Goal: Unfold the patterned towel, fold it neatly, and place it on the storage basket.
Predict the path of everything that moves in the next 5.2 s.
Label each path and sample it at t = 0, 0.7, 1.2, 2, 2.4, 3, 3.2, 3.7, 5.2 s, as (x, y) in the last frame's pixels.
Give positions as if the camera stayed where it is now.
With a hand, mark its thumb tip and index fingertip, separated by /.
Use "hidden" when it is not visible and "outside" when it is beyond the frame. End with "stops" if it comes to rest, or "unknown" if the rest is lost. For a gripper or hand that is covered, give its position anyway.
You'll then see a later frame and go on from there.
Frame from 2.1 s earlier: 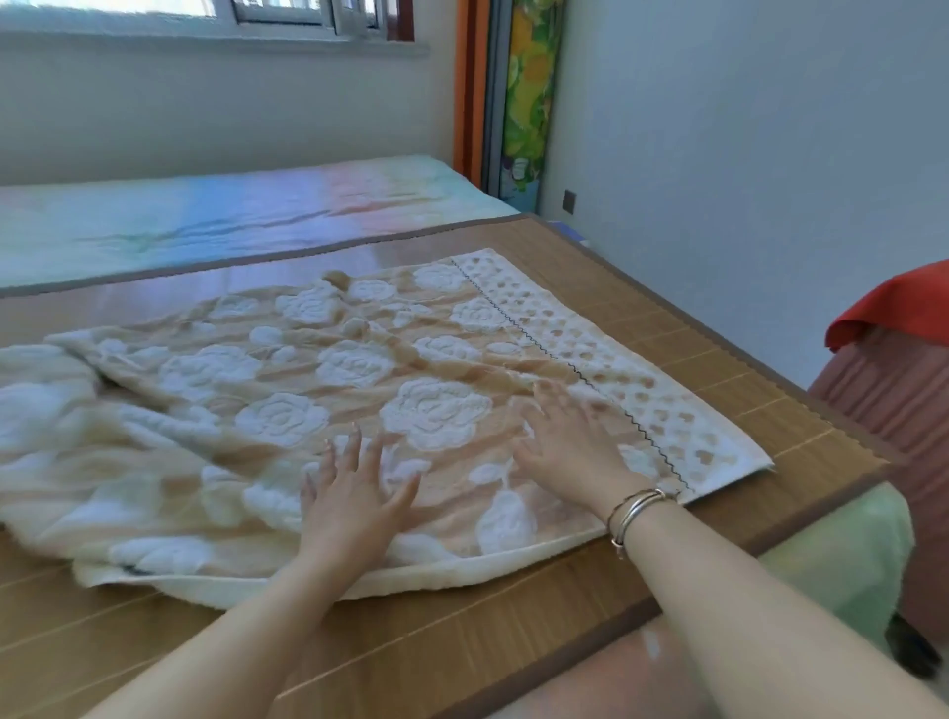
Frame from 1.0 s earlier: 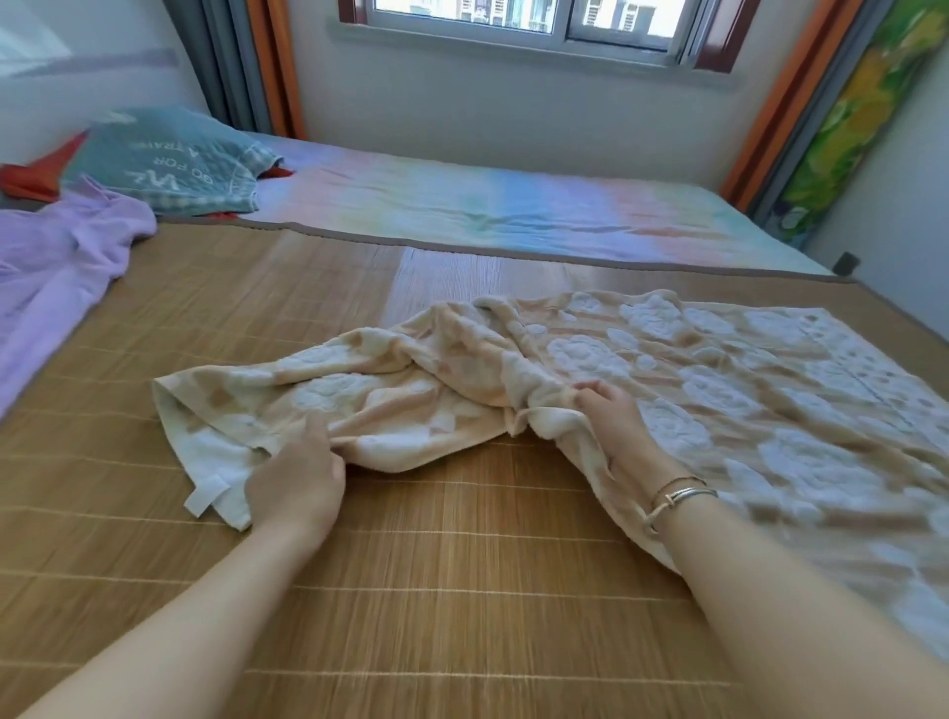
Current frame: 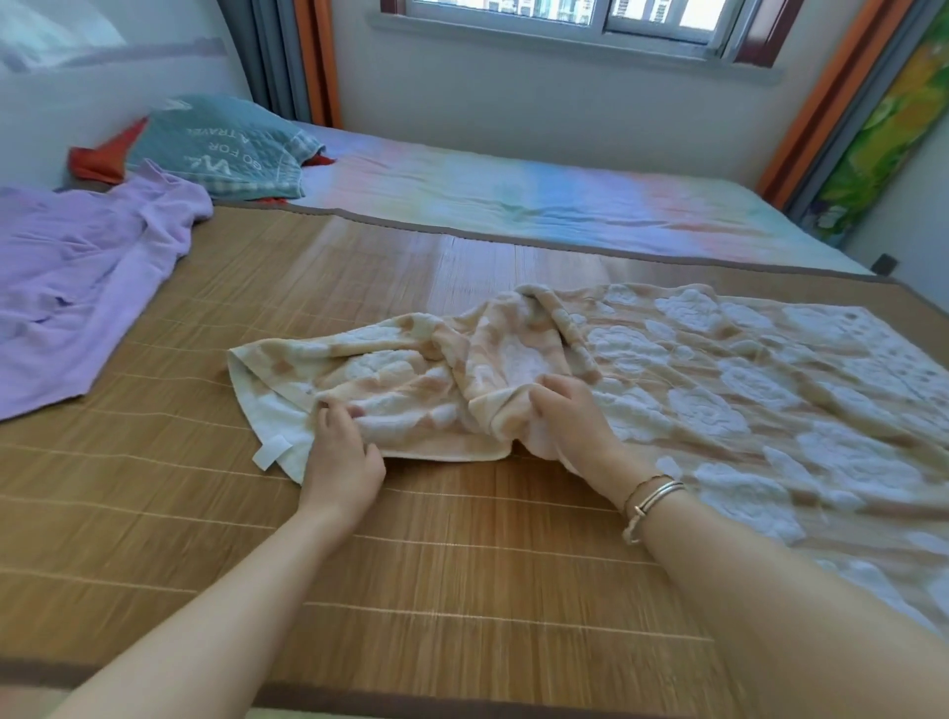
beige and white floral towel: (608, 378) (523, 415) (486, 416) (465, 399) (448, 437) (527, 430) (537, 477) (532, 456) (476, 409)
left hand: (354, 442)/(347, 409) (123, 491)/(95, 478) (55, 452)/outside (165, 415)/(165, 374) (245, 371)/(243, 337) (236, 422)/(221, 450) (275, 416)/(246, 395) (200, 352)/(212, 368) (56, 493)/(23, 449)
right hand: (526, 396)/(536, 408) (317, 540)/(310, 523) (208, 541)/(218, 532) (338, 372)/(320, 356) (387, 350)/(371, 330) (410, 502)/(415, 504) (419, 407)/(406, 395) (451, 311)/(449, 318) (215, 501)/(244, 430)

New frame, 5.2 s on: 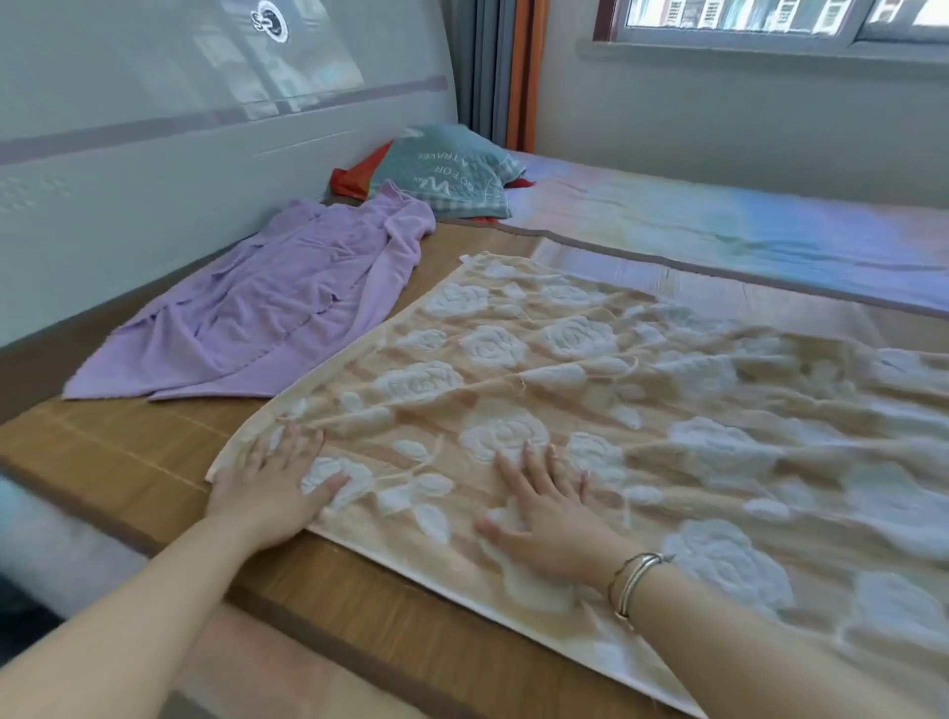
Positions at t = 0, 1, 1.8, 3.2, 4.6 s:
beige and white floral towel: (667, 437) (667, 437) (667, 437) (637, 463) outside
left hand: (344, 475)/(317, 427) (527, 607)/(494, 516) (377, 381)/(352, 367) (541, 314)/(519, 318) outside
right hand: (480, 521)/(498, 450) (783, 685)/(827, 597) (574, 379)/(566, 343) (662, 251)/(631, 255) outside

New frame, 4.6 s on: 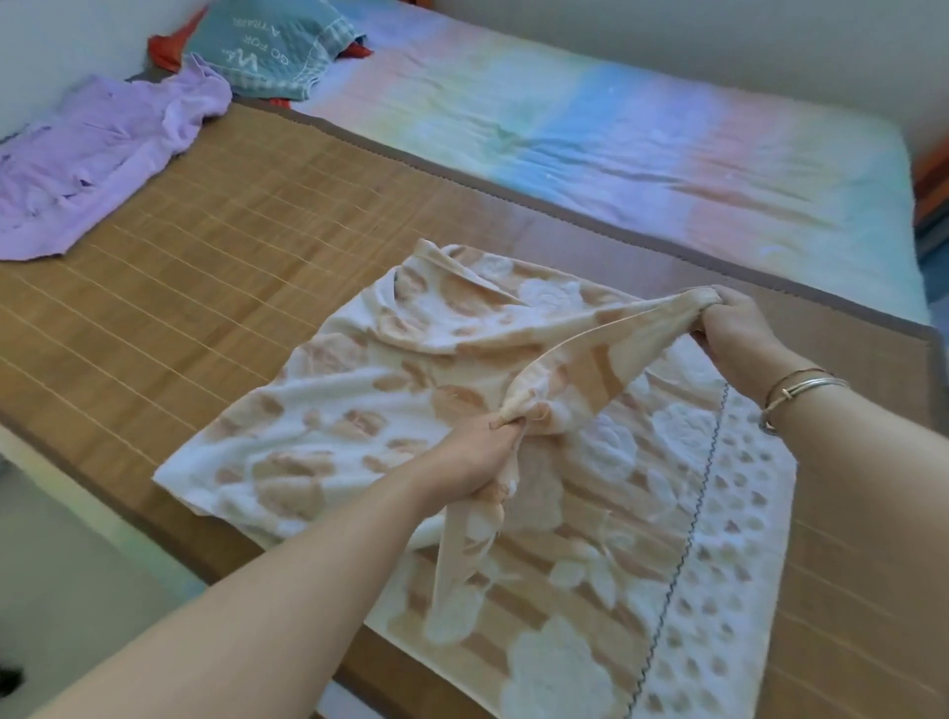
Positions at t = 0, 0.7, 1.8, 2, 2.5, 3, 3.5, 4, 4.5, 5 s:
beige and white floral towel: (497, 415) (533, 470) (604, 428) (612, 410) (622, 413) (622, 413) (589, 389) (561, 452) (528, 488) (520, 507)
left hand: (540, 408)/(542, 419) (755, 598)/(754, 565) (672, 370)/(672, 371) (678, 341)/(672, 349) (669, 341)/(663, 345) (684, 316)/(691, 318) (724, 411)/(742, 407) (697, 544)/(691, 539) (616, 708)/(621, 637) outside/(599, 695)
right hand: (715, 333)/(682, 310) (802, 407)/(802, 403) (794, 394)/(784, 401) (801, 387)/(806, 398) (780, 390)/(790, 390) (800, 371)/(796, 380) (790, 398)/(813, 395) (745, 536)/(767, 531) (675, 666)/(706, 663) outside

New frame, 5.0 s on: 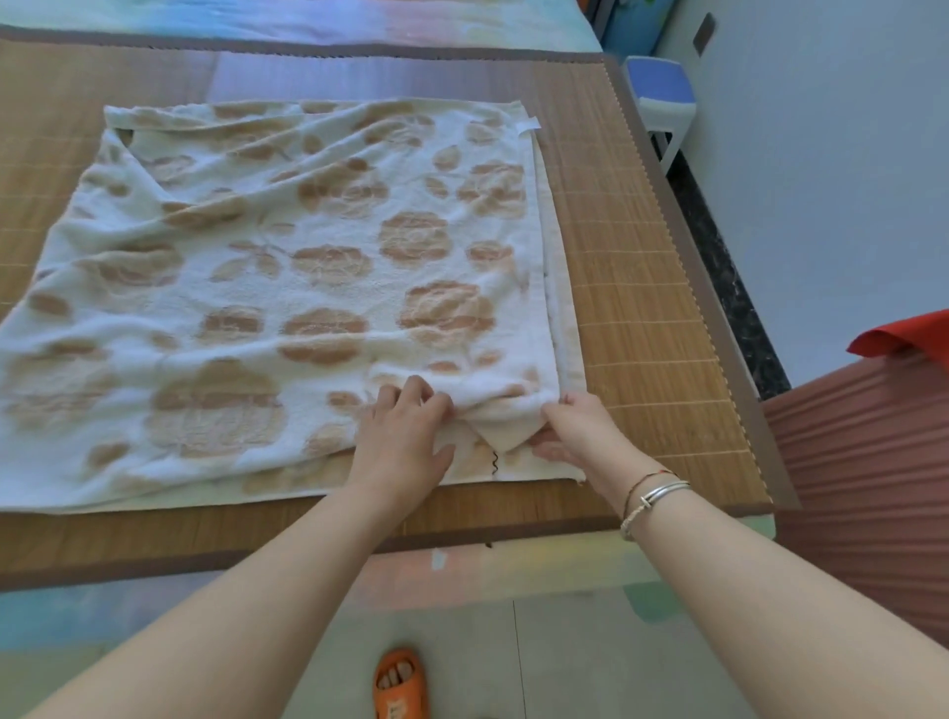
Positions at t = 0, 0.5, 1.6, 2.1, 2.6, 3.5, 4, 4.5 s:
beige and white floral towel: (304, 289) (330, 304) (286, 299) (220, 301) (196, 296) (266, 285) (235, 257) (235, 217)
left hand: (460, 435)/(456, 405) (452, 463)/(481, 428) outside outside outside (6, 268)/(22, 280) (70, 153)/(83, 144) (87, 99)/(96, 107)
right hand: (551, 413)/(542, 410) (577, 429)/(575, 439) (134, 458)/(126, 451) (81, 397)/(86, 379) (100, 413)/(110, 397) (168, 186)/(172, 192) (124, 120)/(111, 94) (108, 82)/(118, 93)

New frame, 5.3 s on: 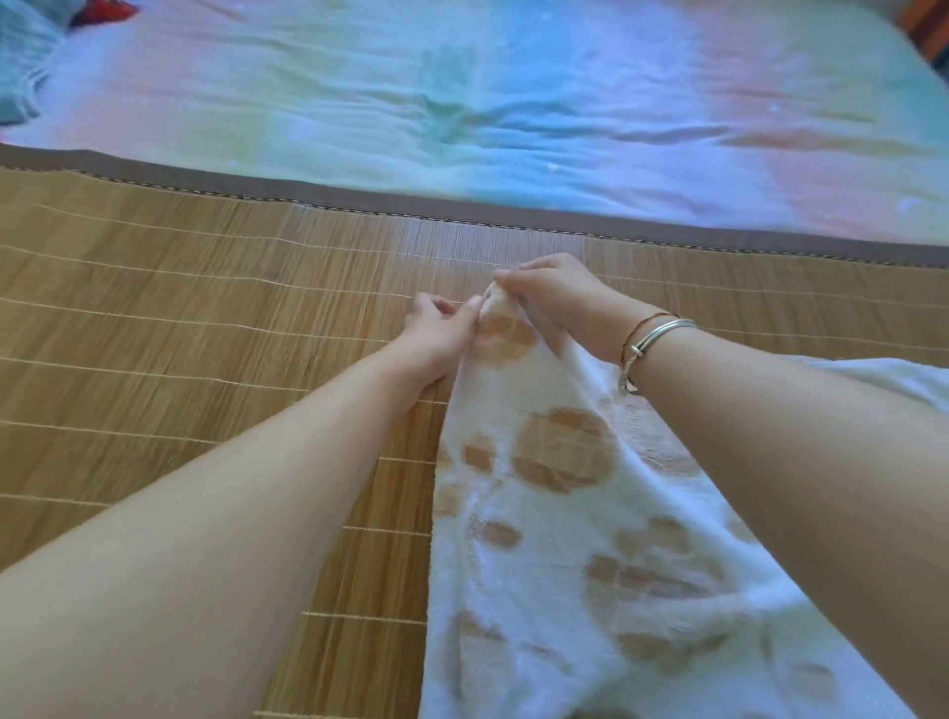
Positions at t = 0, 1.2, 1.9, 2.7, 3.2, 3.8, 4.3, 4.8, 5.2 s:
beige and white floral towel: (652, 549) (799, 711) (799, 711) outside outside outside outside outside outside
left hand: (482, 286)/(461, 311) (570, 655)/(533, 545) outside outside outside/(662, 716) outside outside outside outside
right hand: (492, 274)/(491, 297) (679, 637)/(680, 534) outside outside outside outside outside outside outside

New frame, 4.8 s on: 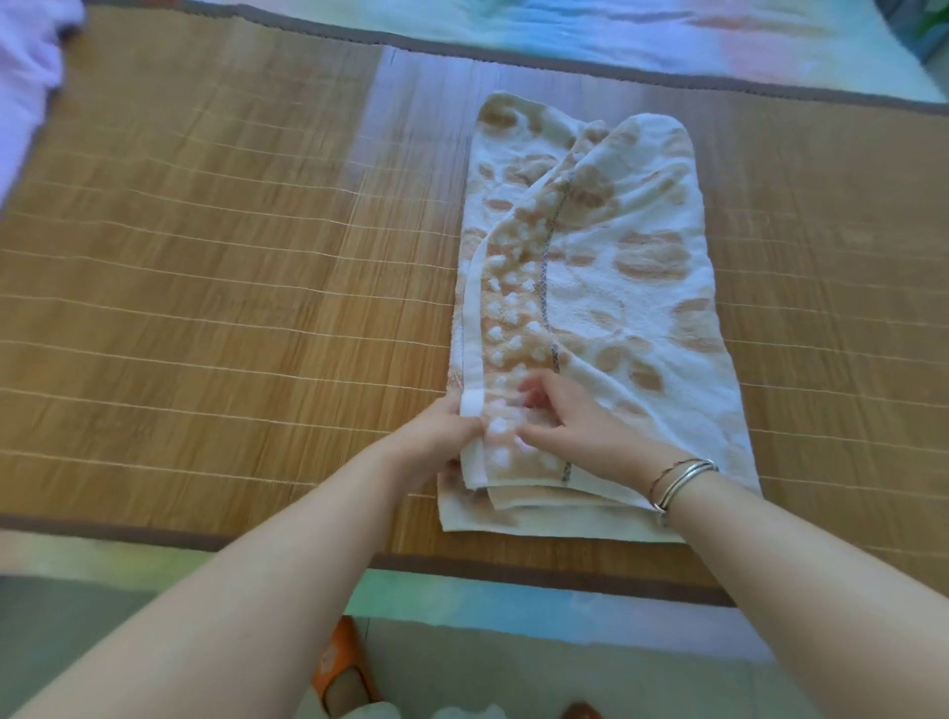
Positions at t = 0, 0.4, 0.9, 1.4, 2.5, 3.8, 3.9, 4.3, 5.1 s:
beige and white floral towel: (593, 326) (593, 318) (591, 328) (564, 334) (348, 334) (411, 314) (409, 311) (424, 273) (381, 301)
left hand: (487, 415)/(502, 411) (489, 475)/(472, 468) (474, 484)/(426, 480) (374, 451)/(348, 439) (130, 283)/(112, 225) (474, 280)/(473, 260) (474, 278)/(473, 260) (484, 174)/(478, 170) (459, 237)/(455, 188)
right hand: (513, 424)/(515, 393) (614, 497)/(564, 427) (691, 527)/(652, 462) (552, 426)/(537, 391) (206, 303)/(178, 298) (527, 265)/(523, 279) (530, 260)/(522, 276) (547, 161)/(536, 160) (530, 266)/(504, 237)

